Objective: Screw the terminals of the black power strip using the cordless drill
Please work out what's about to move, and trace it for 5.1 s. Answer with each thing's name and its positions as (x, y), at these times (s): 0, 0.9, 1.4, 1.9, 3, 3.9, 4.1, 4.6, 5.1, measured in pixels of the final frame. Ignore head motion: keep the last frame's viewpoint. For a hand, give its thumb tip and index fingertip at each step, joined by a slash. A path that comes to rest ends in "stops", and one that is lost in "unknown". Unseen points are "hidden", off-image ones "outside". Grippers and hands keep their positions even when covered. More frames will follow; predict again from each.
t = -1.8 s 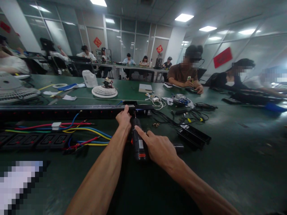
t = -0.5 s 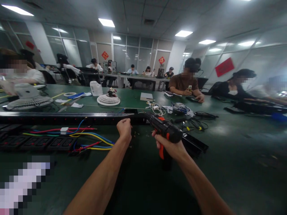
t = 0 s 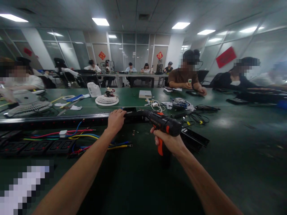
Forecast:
black and orange cordless drill: (165, 130) (165, 129) (165, 129) (163, 129) (164, 128) (158, 129) (154, 128) (149, 127) (149, 127)
right hand: (153, 131)/(151, 132) (153, 132)/(151, 132) (152, 132)/(150, 132) (151, 133)/(150, 133) (153, 133)/(150, 134) (147, 136)/(147, 137) (144, 135)/(144, 137) (139, 135)/(141, 136) (139, 134)/(140, 136)

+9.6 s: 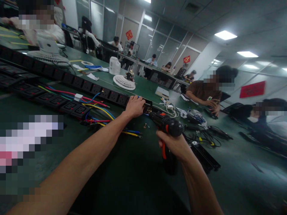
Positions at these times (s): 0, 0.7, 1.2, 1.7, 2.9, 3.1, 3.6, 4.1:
right hand: (156, 134)/(160, 140) (157, 134)/(157, 133) (157, 134)/(160, 137) (156, 134)/(159, 137) (156, 134)/(159, 137) (156, 134)/(160, 138) (157, 134)/(161, 140) (156, 134)/(158, 138)

